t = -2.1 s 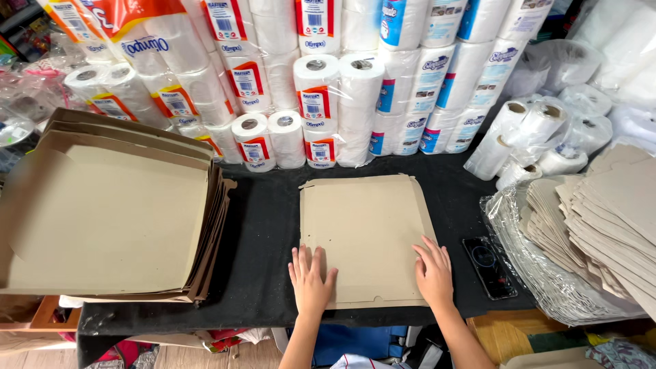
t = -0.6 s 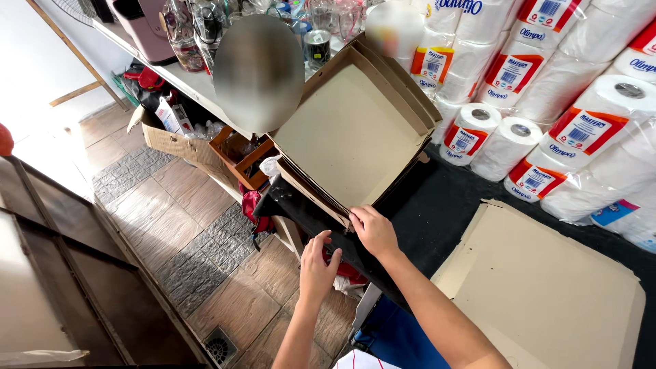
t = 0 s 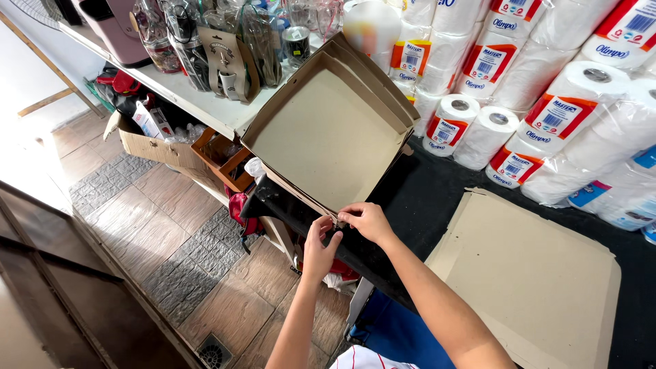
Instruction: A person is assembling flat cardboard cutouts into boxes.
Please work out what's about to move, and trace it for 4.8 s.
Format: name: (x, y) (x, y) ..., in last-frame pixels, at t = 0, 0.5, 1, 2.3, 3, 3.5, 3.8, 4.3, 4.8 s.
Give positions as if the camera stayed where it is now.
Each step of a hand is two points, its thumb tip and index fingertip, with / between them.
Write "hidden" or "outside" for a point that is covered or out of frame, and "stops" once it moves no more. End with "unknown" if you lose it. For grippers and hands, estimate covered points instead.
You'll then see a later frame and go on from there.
plain brown cardboard tray: (326, 138) (327, 137) (325, 135) (335, 140) (338, 139) (345, 131) (369, 105) (398, 135) (440, 145)
left hand: (342, 232)/(331, 217) (338, 216)/(328, 213) (337, 213)/(325, 210) (330, 210)/(325, 206) (324, 199)/(317, 199) (317, 197)/(291, 189) (313, 195)/(288, 187) (320, 198)/(294, 192) (324, 209)/(297, 199)
right hand: (340, 216)/(338, 214) (341, 215)/(339, 213) (346, 210)/(347, 210) (363, 211)/(362, 215) (360, 221)/(364, 210) (380, 210)/(375, 208) (408, 210)/(400, 216) (420, 229)/(413, 236) (439, 242)/(434, 242)

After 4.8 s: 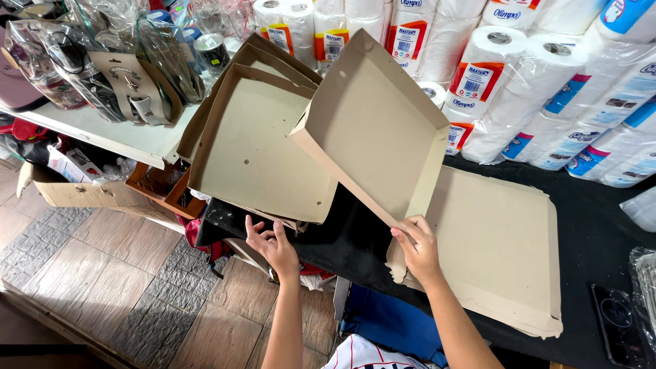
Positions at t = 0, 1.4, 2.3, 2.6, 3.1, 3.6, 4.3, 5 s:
plain brown cardboard tray: (374, 133) (459, 208) (462, 214) (461, 214) (464, 218) (465, 217) (488, 237) (475, 225)
left hand: (278, 222)/(247, 218) (480, 276)/(490, 274) (490, 281)/(486, 281) (491, 280)/(485, 281) (467, 276)/(474, 277) (438, 261)/(437, 266) (474, 324)/(487, 316) (511, 303)/(508, 299)
right hand: (395, 227)/(390, 228) (497, 281)/(506, 275) (508, 287)/(506, 284) (506, 288)/(505, 288) (524, 296)/(523, 298) (525, 295)/(517, 281) (532, 283)/(527, 290) (518, 305)/(520, 305)

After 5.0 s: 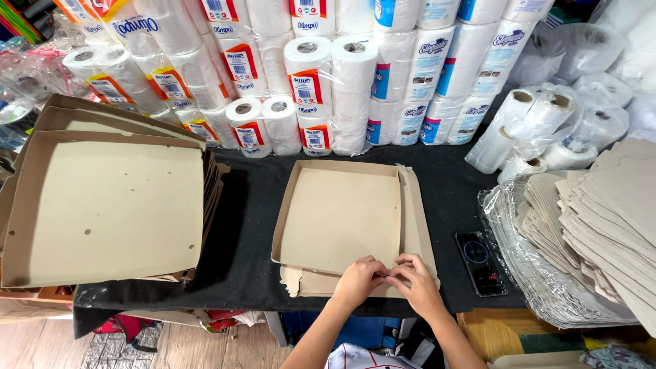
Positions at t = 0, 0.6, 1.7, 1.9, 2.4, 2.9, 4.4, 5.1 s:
plain brown cardboard tray: (340, 218) (338, 217) (354, 218) (354, 217) (349, 232) (346, 227) (334, 217) (334, 217)
left hand: (388, 278)/(385, 275) (373, 274)/(382, 270) (351, 275)/(359, 269) (348, 275)/(347, 276) (391, 291)/(387, 284) (377, 298)/(383, 297) (375, 270)/(373, 273) (372, 275)/(376, 274)
right hand: (388, 279)/(391, 278) (393, 279)/(390, 270) (433, 255)/(429, 254) (438, 254)/(436, 245) (398, 262)/(398, 265) (405, 240)/(408, 221) (387, 279)/(384, 277) (388, 278)/(389, 272)

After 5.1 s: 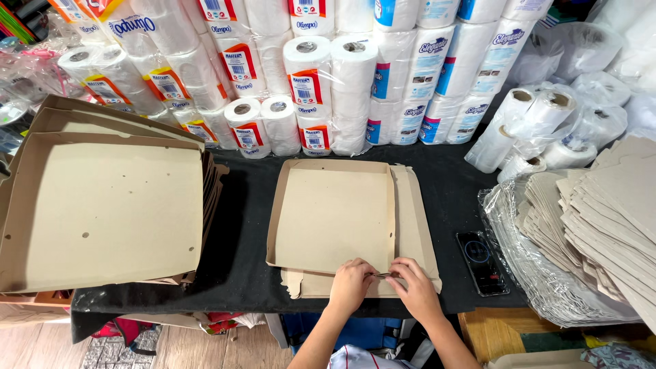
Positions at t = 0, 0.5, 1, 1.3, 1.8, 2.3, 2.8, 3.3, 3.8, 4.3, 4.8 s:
plain brown cardboard tray: (333, 218) (336, 218) (349, 218) (356, 217) (364, 220) (356, 229) (330, 229) (330, 228) (347, 226) (363, 225) (362, 225)
left hand: (372, 276)/(376, 275) (367, 281)/(371, 274) (336, 275)/(330, 272) (331, 281)/(324, 286) (366, 288)/(351, 297) (365, 306)/(371, 308) (379, 286)/(378, 286) (380, 280)/(380, 283) (360, 288)/(360, 280) (310, 293)/(321, 298) (312, 299)/(320, 295)
right hand: (388, 278)/(389, 273) (396, 281)/(398, 276) (420, 267)/(420, 264) (433, 261)/(433, 247) (380, 286)/(373, 279) (408, 271)/(401, 277) (390, 288)/(389, 289) (386, 286)/(385, 287) (423, 266)/(421, 265) (449, 251)/(448, 248) (435, 261)/(439, 251)

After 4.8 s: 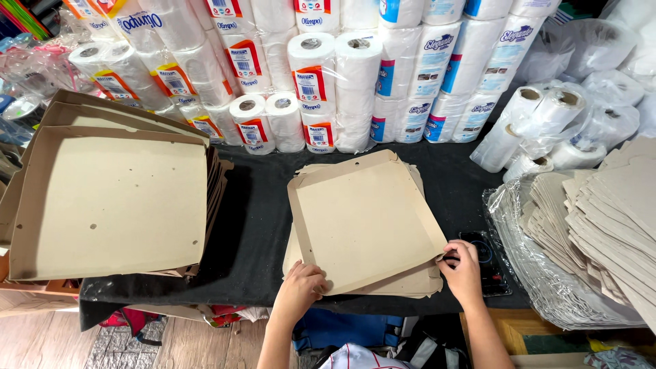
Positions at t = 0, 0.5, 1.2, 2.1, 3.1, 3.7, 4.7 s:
plain brown cardboard tray: (365, 222) (365, 224) (373, 222) (385, 226) (361, 227) stops
left hand: (314, 295)/(322, 291) (318, 291)/(315, 291) (307, 264)/(306, 261) (297, 247)/(261, 211) (302, 239)/(300, 242) (314, 250)/(306, 231) (329, 292)/(319, 244)
right hand: (438, 259)/(442, 250) (441, 261)/(448, 260) (462, 253)/(479, 241) (448, 239)/(447, 233) (428, 258)/(442, 225) (422, 264)/(430, 237) (420, 257)/(429, 242)

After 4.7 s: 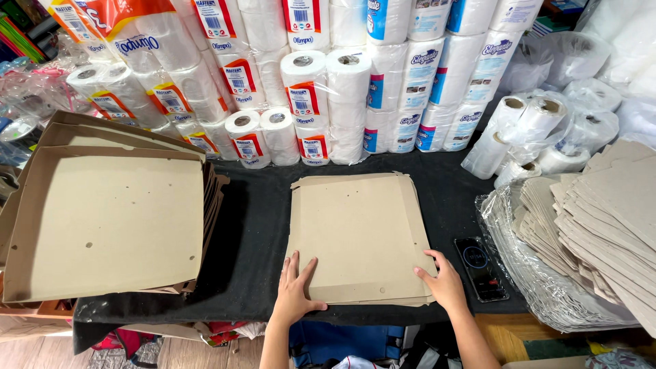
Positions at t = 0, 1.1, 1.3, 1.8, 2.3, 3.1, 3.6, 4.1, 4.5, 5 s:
left hand: (326, 307)/(315, 258) (343, 262)/(331, 243) (349, 250)/(334, 230) (345, 234)/(330, 220) (344, 215)/(329, 200) (339, 220)/(330, 205) (315, 253)/(307, 238) (227, 278)/(217, 269) (182, 313)/(168, 307) (171, 315)/(153, 311)
right hand: (416, 268)/(424, 253) (408, 263)/(410, 244) (395, 256)/(401, 241) (388, 239)/(393, 224) (373, 220)/(381, 204) (374, 213)/(381, 197) (332, 245)/(330, 230) (246, 277)/(238, 266) (189, 310)/(171, 294) (184, 293)/(181, 291)

